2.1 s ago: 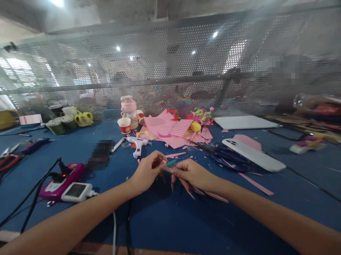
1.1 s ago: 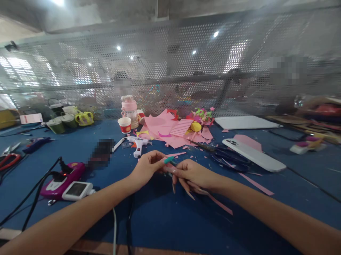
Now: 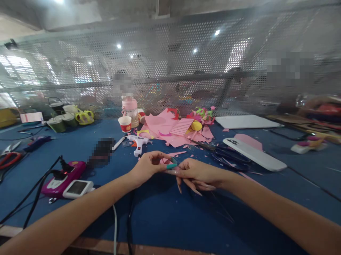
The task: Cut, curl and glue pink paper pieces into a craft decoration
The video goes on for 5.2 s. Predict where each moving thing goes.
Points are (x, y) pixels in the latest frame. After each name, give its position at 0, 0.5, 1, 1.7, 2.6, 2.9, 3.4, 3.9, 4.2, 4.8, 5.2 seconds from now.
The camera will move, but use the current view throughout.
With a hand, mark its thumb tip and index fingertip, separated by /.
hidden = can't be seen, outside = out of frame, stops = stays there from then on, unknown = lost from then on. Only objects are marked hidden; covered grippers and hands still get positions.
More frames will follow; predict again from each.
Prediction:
long pink paper strip: (202, 185) (202, 185) (203, 194) (203, 199) (206, 194) (214, 191) (209, 190) (208, 192) (208, 192) (207, 192) (208, 189)
left hand: (173, 168)/(170, 159) (171, 161)/(167, 158) (168, 157)/(165, 157) (168, 157)/(167, 160) (171, 158)/(175, 153) (175, 169)/(176, 156) (169, 161)/(169, 158) (170, 158)/(168, 159) (169, 158)/(167, 159) (170, 158)/(166, 161) (173, 165)/(172, 154)
right hand: (170, 172)/(181, 187) (171, 173)/(182, 188) (171, 181)/(184, 201) (172, 185)/(188, 207) (168, 171)/(179, 181) (169, 171)/(185, 180) (168, 167)/(178, 178) (169, 170)/(177, 177) (169, 171)/(177, 178) (168, 173)/(176, 179) (168, 169)/(177, 179)

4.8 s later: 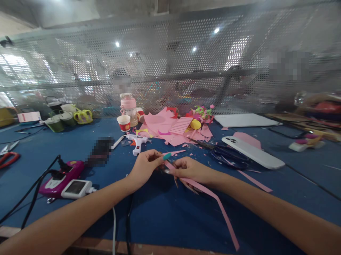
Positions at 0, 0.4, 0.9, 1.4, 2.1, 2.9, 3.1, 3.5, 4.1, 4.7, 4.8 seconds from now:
long pink paper strip: (206, 191) (207, 188) (207, 191) (205, 194) (208, 191) (211, 188) (210, 188) (211, 187) (213, 191) stops
left hand: (168, 157)/(164, 160) (172, 164)/(171, 153) (169, 160)/(168, 156) (169, 157)/(166, 157) (168, 156)/(166, 155) (168, 158)/(168, 156) (168, 157)/(166, 158) (168, 156)/(162, 162) (169, 159)/(163, 165) (170, 163)/(168, 161) (170, 164)/(168, 162)

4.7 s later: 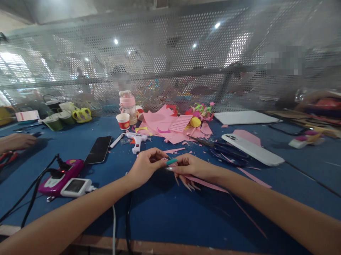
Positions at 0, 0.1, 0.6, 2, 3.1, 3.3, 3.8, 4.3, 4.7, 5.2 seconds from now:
long pink paper strip: (213, 186) (213, 186) (214, 190) (217, 188) (233, 192) (233, 192) (233, 192) (216, 186) (211, 202) (202, 205)
left hand: (169, 161)/(167, 159) (170, 161)/(167, 159) (170, 163)/(165, 153) (166, 160)/(167, 161) (169, 160)/(163, 170) (168, 158)/(165, 169) (169, 159)/(164, 170) (167, 153)/(163, 166) (169, 154)/(172, 164) (166, 155)/(167, 165)
right hand: (168, 169)/(176, 177) (168, 169)/(176, 178) (168, 171)/(172, 176) (167, 167)/(172, 173) (169, 168)/(167, 171) (171, 168)/(169, 171) (171, 168)/(166, 169) (171, 162)/(169, 165) (167, 151)/(167, 163) (168, 151)/(172, 164)

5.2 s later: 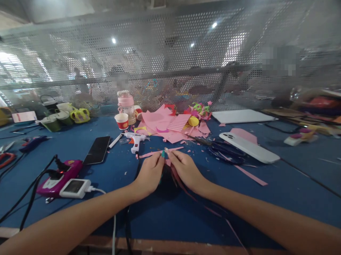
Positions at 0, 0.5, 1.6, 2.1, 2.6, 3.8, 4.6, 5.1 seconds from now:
long pink paper strip: (200, 203) (191, 203) (202, 199) (198, 200) (196, 197) (212, 192) (210, 187) (213, 202)
left hand: (164, 155)/(165, 164) (165, 155)/(165, 164) (162, 154)/(165, 162) (166, 157)/(166, 165) (163, 153)/(162, 163) (165, 159)/(164, 158) (164, 149)/(160, 158) (166, 160)/(165, 170)
right hand: (167, 151)/(171, 163) (166, 152)/(169, 164) (167, 150)/(172, 163) (172, 147)/(172, 161) (171, 149)/(170, 161) (165, 167)/(169, 171) (167, 162)/(174, 168) (164, 163)/(168, 165)

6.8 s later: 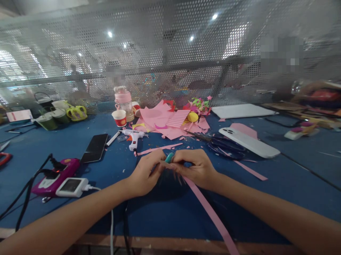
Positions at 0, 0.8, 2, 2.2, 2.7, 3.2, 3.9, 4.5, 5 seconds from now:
long pink paper strip: (205, 203) (206, 202) (195, 201) (196, 203) (192, 207) (193, 204) (209, 185) (212, 183) (212, 183)
left hand: (163, 161)/(164, 171) (164, 162)/(165, 170) (173, 167)/(174, 165) (176, 173)/(175, 168) (173, 178)/(168, 176) (175, 171)/(164, 173) (166, 149)/(159, 157) (164, 154)/(160, 160) (164, 153)/(158, 161)
right hand: (169, 165)/(175, 173) (167, 163)/(177, 171) (167, 152)/(178, 164) (165, 157)/(180, 168) (162, 165)/(179, 171) (169, 148)/(174, 166) (163, 166)/(171, 174) (163, 166)/(174, 178) (164, 163)/(175, 177)

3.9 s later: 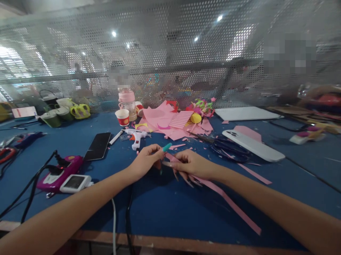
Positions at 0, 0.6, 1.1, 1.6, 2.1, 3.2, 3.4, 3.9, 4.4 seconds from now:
long pink paper strip: (213, 186) (216, 185) (216, 184) (216, 184) (215, 187) (214, 194) (196, 196) (188, 197) (194, 195)
left hand: (169, 149)/(162, 156) (167, 153)/(163, 160) (168, 153)/(162, 161) (168, 149)/(162, 158) (167, 152)/(161, 162) (164, 145)/(160, 156) (165, 147)/(160, 157) (167, 149)/(160, 158) (177, 160)/(162, 166)
right hand: (167, 166)/(174, 174) (166, 166)/(177, 178) (167, 163)/(178, 177) (167, 161)/(177, 176) (170, 156)/(166, 158) (169, 154)/(166, 154) (167, 157)/(164, 156) (168, 171)/(166, 163) (164, 171)/(172, 170)

